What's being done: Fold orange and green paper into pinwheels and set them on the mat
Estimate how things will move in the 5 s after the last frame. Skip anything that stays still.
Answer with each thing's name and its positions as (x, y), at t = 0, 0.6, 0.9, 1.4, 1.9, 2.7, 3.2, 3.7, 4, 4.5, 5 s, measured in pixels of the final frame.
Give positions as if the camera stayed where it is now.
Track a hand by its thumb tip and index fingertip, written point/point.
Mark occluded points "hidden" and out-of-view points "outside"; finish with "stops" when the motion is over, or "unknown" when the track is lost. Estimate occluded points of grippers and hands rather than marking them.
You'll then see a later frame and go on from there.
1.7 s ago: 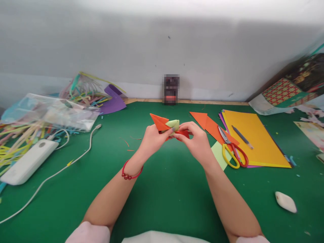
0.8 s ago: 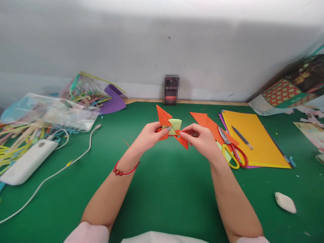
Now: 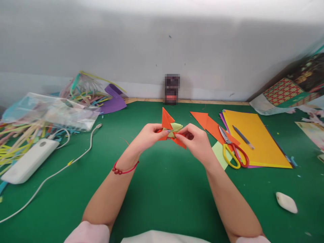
orange and green paper pinwheel: (174, 130) (173, 133) (173, 130) (188, 114) (180, 118) (180, 119) (180, 120) (177, 124) (177, 126) (180, 127) (178, 129)
left hand: (173, 132)/(174, 132) (173, 134)/(174, 129) (175, 134)/(175, 128) (162, 116)/(156, 110) (175, 125)/(175, 122) (172, 126)/(174, 125) (174, 127)/(176, 127) (169, 125)/(170, 122) (167, 126)/(171, 126) (175, 130)/(175, 130) (176, 133)/(171, 137)
right hand: (176, 135)/(180, 138) (176, 136)/(182, 132) (176, 134)/(179, 135) (187, 121)/(190, 125) (177, 125)/(178, 127) (177, 125)/(177, 126) (179, 126)/(182, 127) (177, 131)/(176, 121) (183, 125)/(175, 122) (181, 127)/(181, 125) (179, 129)/(181, 128)

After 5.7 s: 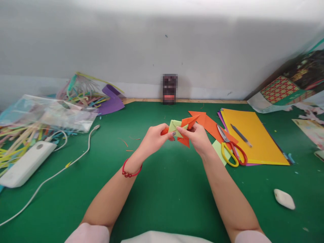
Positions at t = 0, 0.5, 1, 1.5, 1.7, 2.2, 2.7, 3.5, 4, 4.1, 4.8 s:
orange and green paper pinwheel: (176, 128) (176, 128) (177, 128) (177, 129) (177, 129) (184, 123) (184, 123) (185, 123) (186, 123) (185, 123) (189, 122)
left hand: (175, 132)/(172, 137) (176, 136)/(174, 136) (177, 134)/(174, 137) (178, 134)/(176, 136) (177, 134)/(176, 136) (175, 132)/(173, 133) (176, 132)/(174, 137) (177, 131)/(175, 136) (177, 130)/(178, 135) (177, 130)/(177, 135) (169, 122)/(174, 126)
right hand: (176, 128)/(179, 128) (177, 127)/(179, 127) (177, 128)/(179, 128) (177, 128)/(180, 128) (177, 129)/(179, 129) (186, 122)/(187, 122) (185, 122)/(186, 122) (186, 121)/(186, 122) (192, 117)/(188, 121) (191, 117)/(187, 122) (202, 112)/(193, 124)

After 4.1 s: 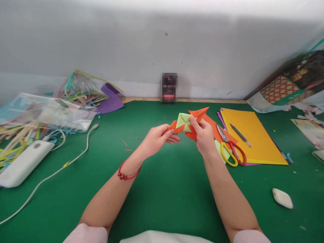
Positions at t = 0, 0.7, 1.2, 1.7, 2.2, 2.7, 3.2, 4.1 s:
left hand: (176, 129)/(177, 134) (169, 122)/(173, 125) (177, 131)/(176, 136) (177, 131)/(176, 137) (177, 131)/(176, 137) (178, 132)/(174, 138) (178, 132)/(174, 139) (159, 114)/(165, 124)
right hand: (190, 116)/(187, 122) (202, 111)/(193, 124) (190, 116)/(185, 120) (192, 115)/(189, 121) (191, 116)/(189, 121) (191, 116)/(187, 120) (190, 117)/(184, 121) (200, 112)/(194, 120)

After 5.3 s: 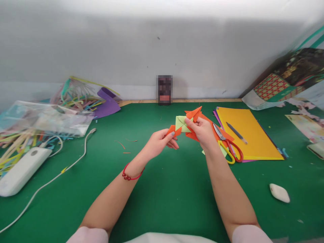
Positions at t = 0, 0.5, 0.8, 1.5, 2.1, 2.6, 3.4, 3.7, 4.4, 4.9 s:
orange and green paper pinwheel: (183, 124) (174, 126) (173, 126) (171, 131) (173, 133) (175, 133) (170, 124) (183, 127) (173, 129) (174, 131)
left hand: (178, 132)/(176, 139) (175, 132)/(174, 133) (175, 132)/(173, 132) (176, 134)/(176, 134) (179, 136)/(179, 136) (178, 135)/(178, 134) (164, 126)/(166, 126) (166, 128)/(171, 120) (174, 130)/(170, 143) (168, 125)/(168, 123)
right hand: (185, 118)/(185, 123) (178, 123)/(175, 126) (176, 126)/(177, 130) (174, 131)/(176, 137) (176, 136)/(174, 144) (176, 136)/(175, 142) (200, 111)/(189, 127) (182, 125)/(181, 110) (187, 118)/(188, 103) (181, 122)/(178, 126)

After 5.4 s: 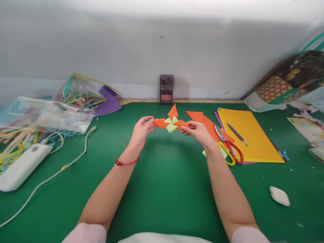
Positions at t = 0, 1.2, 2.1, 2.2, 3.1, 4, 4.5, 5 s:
orange and green paper pinwheel: (172, 124) (166, 126) stops
creased orange paper square: (195, 117) (198, 115) (158, 155) (160, 156) (164, 161) (173, 154) (170, 151) (170, 146)
left hand: (154, 119)/(153, 119) (171, 138)/(168, 126) (158, 146)/(165, 144) (159, 149)/(163, 145) (166, 154)/(166, 151) (163, 147)/(164, 145) (159, 144)/(158, 135) (156, 147)/(165, 143)
right hand: (180, 127)/(179, 128) (199, 119)/(196, 117) (169, 156)/(162, 155) (167, 150)/(169, 149) (179, 144)/(178, 146) (180, 141)/(180, 139) (182, 136)/(180, 140) (182, 137)/(180, 135)

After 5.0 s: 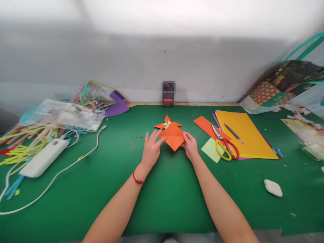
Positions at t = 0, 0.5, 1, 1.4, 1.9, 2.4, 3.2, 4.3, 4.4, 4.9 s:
creased orange paper square: (172, 136) (174, 138) (171, 138) (170, 141) (174, 140) (172, 138) (167, 143) (169, 137) (169, 138) (174, 140)
left hand: (159, 143)/(167, 139) (170, 150)/(175, 149) (170, 147)/(170, 147) (167, 143)/(167, 146) (173, 147)/(172, 144) (170, 146)/(171, 143) (171, 144)/(169, 160) (161, 136)/(166, 143) (162, 136)/(165, 144) (170, 143)/(171, 145)
right hand: (183, 133)/(181, 132) (185, 136)/(183, 134) (183, 136)/(180, 134) (171, 145)/(171, 137) (175, 140)/(175, 138) (179, 137)/(178, 150) (169, 143)/(170, 148) (177, 136)/(176, 140) (177, 137)/(176, 140) (173, 140)/(178, 148)

